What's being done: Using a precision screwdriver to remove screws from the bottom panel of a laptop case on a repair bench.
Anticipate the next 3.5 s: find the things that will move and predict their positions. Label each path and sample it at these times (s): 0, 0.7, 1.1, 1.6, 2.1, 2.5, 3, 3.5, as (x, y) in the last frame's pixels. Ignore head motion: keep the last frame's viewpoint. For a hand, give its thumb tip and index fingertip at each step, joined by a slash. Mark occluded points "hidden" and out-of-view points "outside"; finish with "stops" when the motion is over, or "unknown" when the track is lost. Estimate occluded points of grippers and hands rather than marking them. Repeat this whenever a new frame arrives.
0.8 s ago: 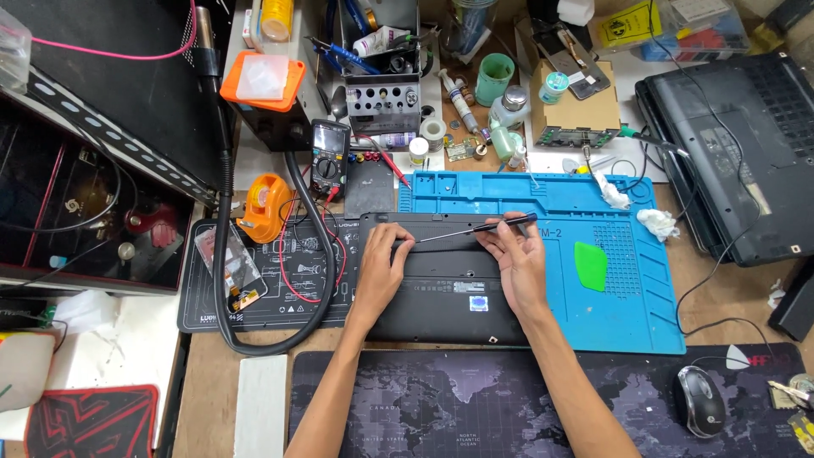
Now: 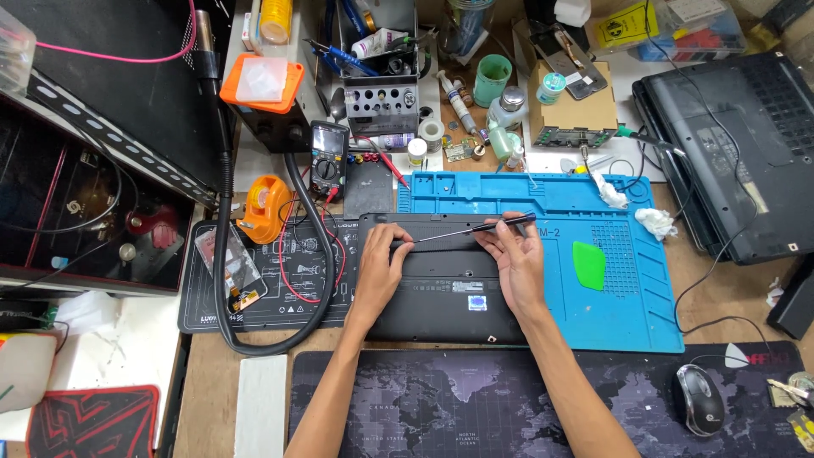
black-handled precision screwdriver: (478, 229) (477, 229) (477, 229) (477, 229) (477, 230) (477, 230) (483, 230) (500, 220)
left hand: (411, 243)/(410, 245) (413, 244)/(410, 246) (415, 246)/(411, 247) (422, 251)/(412, 246) (425, 253)/(412, 243) (425, 253)/(413, 242) (422, 252)/(402, 219) (415, 256)/(395, 223)
right hand: (501, 225)/(508, 214) (501, 224)/(506, 215) (501, 225)/(506, 214) (501, 224)/(505, 215) (502, 224)/(506, 215) (502, 224)/(505, 215) (510, 222)/(512, 215) (528, 218)/(533, 209)

